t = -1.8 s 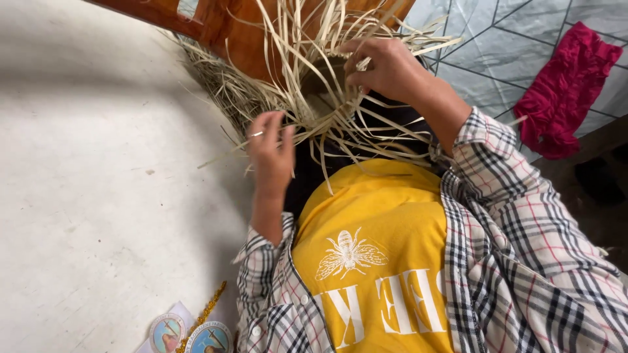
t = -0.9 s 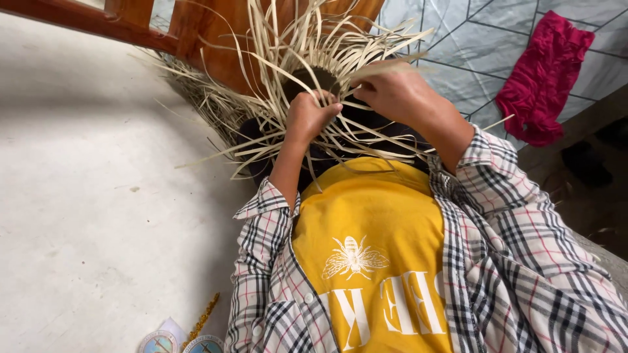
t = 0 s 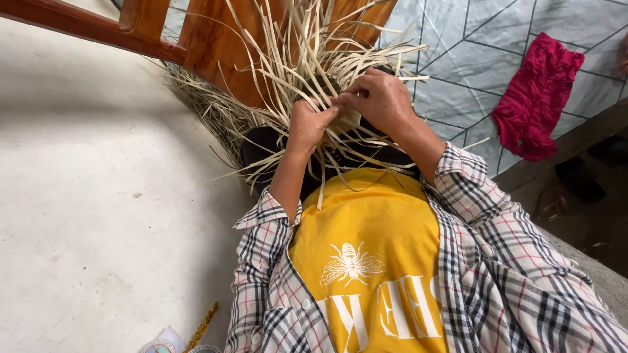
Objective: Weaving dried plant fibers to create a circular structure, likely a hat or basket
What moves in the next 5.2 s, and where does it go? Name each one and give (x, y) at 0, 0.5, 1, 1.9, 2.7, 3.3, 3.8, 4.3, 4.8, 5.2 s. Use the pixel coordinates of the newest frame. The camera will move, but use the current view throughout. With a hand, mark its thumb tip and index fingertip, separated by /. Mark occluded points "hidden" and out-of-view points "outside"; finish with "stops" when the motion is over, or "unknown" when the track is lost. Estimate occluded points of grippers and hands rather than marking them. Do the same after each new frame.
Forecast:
partly woven straw basket: (328, 102) (334, 100) (309, 107) (310, 109) (315, 114) (310, 110) (315, 112) (309, 113) (308, 110) (317, 123)
left hand: (345, 109)/(343, 107) (335, 106)/(332, 106) (329, 185)/(316, 195) (192, 120)/(190, 120) (322, 108)/(322, 103) (288, 138)/(282, 122) (310, 136)/(309, 140) (300, 139)/(302, 141) (317, 145)/(310, 145) (316, 155)/(314, 154)
right hand: (339, 99)/(354, 97) (311, 148)/(316, 153) (325, 114)/(328, 109) (329, 115)/(342, 112) (333, 114)/(338, 114) (326, 125)/(330, 122) (353, 112)/(350, 106) (336, 116)/(314, 96) (339, 116)/(317, 101) (340, 131)/(341, 124)

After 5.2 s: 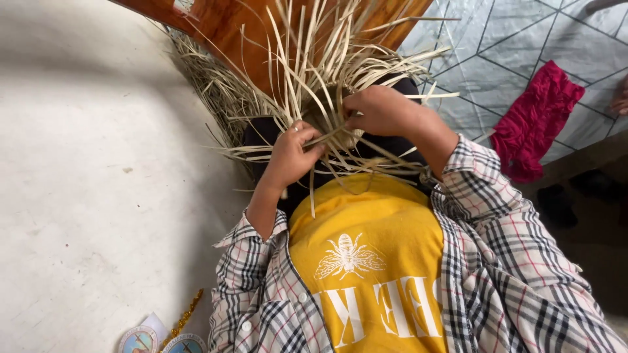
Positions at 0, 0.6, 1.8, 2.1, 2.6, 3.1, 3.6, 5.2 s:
partly woven straw basket: (328, 113) (326, 106) (321, 116) (320, 117) (318, 122) (319, 122) (320, 118) (331, 85)
left hand: (323, 146)/(321, 145) (316, 135)/(315, 137) (306, 149)/(305, 147) (310, 155)/(306, 147) (311, 162)/(305, 147) (311, 167)/(307, 154) (319, 145)/(314, 146) (317, 118)/(307, 124)
right hand: (350, 125)/(351, 118) (339, 112)/(345, 110) (336, 129)/(341, 124) (335, 132)/(338, 131) (340, 133)/(339, 136) (338, 131)/(335, 133) (337, 127)/(325, 121) (340, 166)/(333, 163)

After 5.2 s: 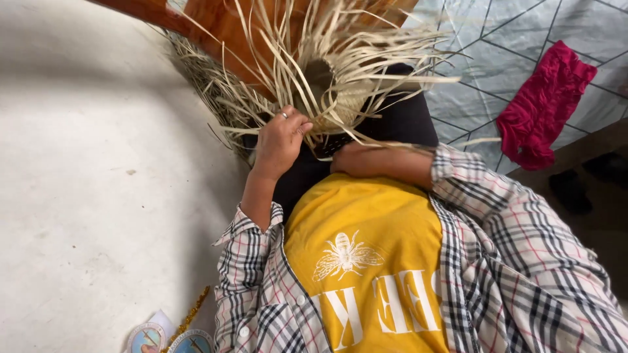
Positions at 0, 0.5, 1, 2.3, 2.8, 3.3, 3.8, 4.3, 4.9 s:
partly woven straw basket: (327, 93) (329, 118) (328, 118) (330, 113) (333, 111) (329, 109) (329, 112) stops
left hand: (314, 126)/(305, 132) (321, 149)/(319, 157) (328, 153)/(326, 151) (281, 139)/(285, 131) (315, 143)/(311, 138) (322, 134)/(320, 129) (334, 143)/(324, 155) (331, 146)/(324, 158) (333, 148)/(331, 149)
right hand: (342, 172)/(335, 169) (360, 123)/(352, 110) (343, 127)/(344, 129) (342, 133)/(345, 132) (343, 129)/(351, 133) (345, 128)/(348, 128) (348, 132)/(346, 132) (339, 136)/(338, 134) (340, 69)/(338, 45)

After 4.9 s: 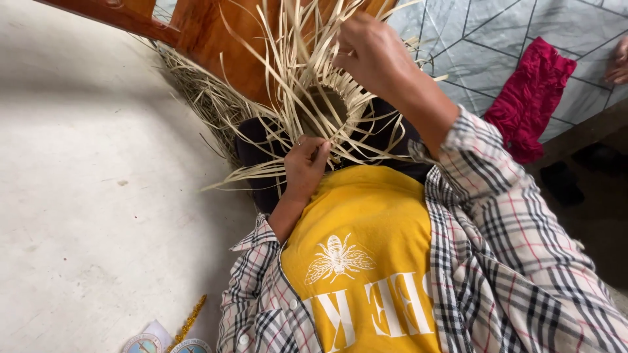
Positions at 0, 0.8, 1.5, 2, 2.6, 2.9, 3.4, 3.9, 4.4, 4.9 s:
partly woven straw basket: (326, 113) (321, 111) (326, 107) (322, 104) (321, 104) (316, 105) (316, 101) (318, 104) (326, 104) (319, 99)
left hand: (330, 144)/(328, 145) (332, 142)/(330, 142) (331, 137)/(331, 135) (332, 133)/(325, 131) (339, 134)/(333, 131) (333, 135)/(325, 137) (329, 124)/(326, 130) (331, 126)/(327, 134) (341, 127)/(335, 135) (334, 116)/(325, 141)
right hand: (333, 64)/(330, 39) (328, 136)/(335, 135) (342, 142)/(356, 144) (343, 144)/(355, 149) (337, 135)/(336, 135) (333, 128)/(334, 119) (316, 115)/(328, 112) (347, 147)/(351, 140) (338, 127)/(343, 136) (330, 117)/(350, 112)

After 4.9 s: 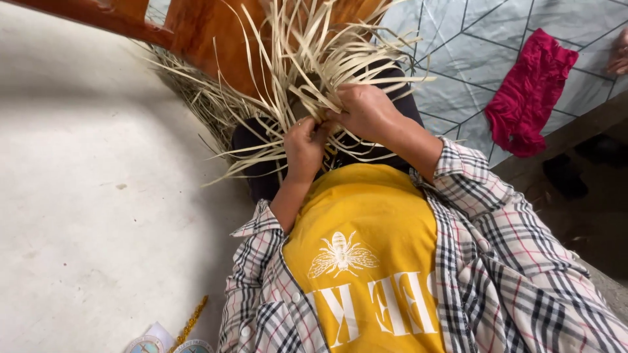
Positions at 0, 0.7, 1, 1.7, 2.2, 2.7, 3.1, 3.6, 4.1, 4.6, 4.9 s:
partly woven straw basket: (314, 100) (320, 105) (320, 104) (319, 104) (318, 104) (317, 104) (319, 103) (326, 105) (330, 108) (326, 108) (328, 112)
left hand: (330, 117)/(322, 142) (331, 121)/(333, 136) (329, 120)/(330, 136) (342, 117)/(329, 145) (330, 117)/(334, 128) (335, 113)/(337, 132) (339, 117)/(335, 124) (344, 113)/(333, 131) (359, 111)/(346, 127) (353, 109)/(343, 120) (242, 62)/(254, 64)
right hand: (326, 118)/(346, 112) (351, 153)/(361, 145) (345, 142)/(356, 140) (333, 124)/(345, 115) (351, 146)/(360, 140) (342, 131)/(355, 117) (348, 114)/(361, 107) (362, 115)/(374, 122) (382, 138)/(402, 113) (348, 150)/(367, 136) (356, 149)/(369, 150)

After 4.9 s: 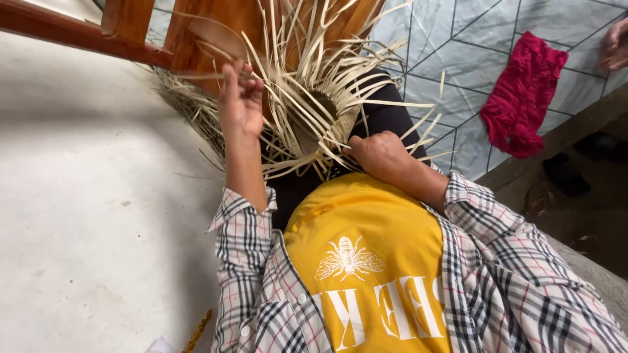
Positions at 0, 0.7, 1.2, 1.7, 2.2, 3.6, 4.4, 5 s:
partly woven straw basket: (320, 118) (320, 112) (306, 114) (304, 122) (301, 120) (310, 118) (310, 118) (312, 125)
left hand: (234, 72)/(246, 74) (338, 119)/(324, 145) (320, 138)/(300, 143) (290, 160)/(290, 162) (244, 157)/(242, 139) (295, 120)/(289, 117) (300, 114)/(303, 112) (139, 66)/(145, 51)
right hand: (349, 152)/(363, 153) (355, 114)/(351, 105) (329, 116)/(304, 86) (324, 127)/(297, 101) (314, 126)/(313, 123) (329, 119)/(336, 121) (321, 116)/(329, 75) (324, 142)/(331, 147)

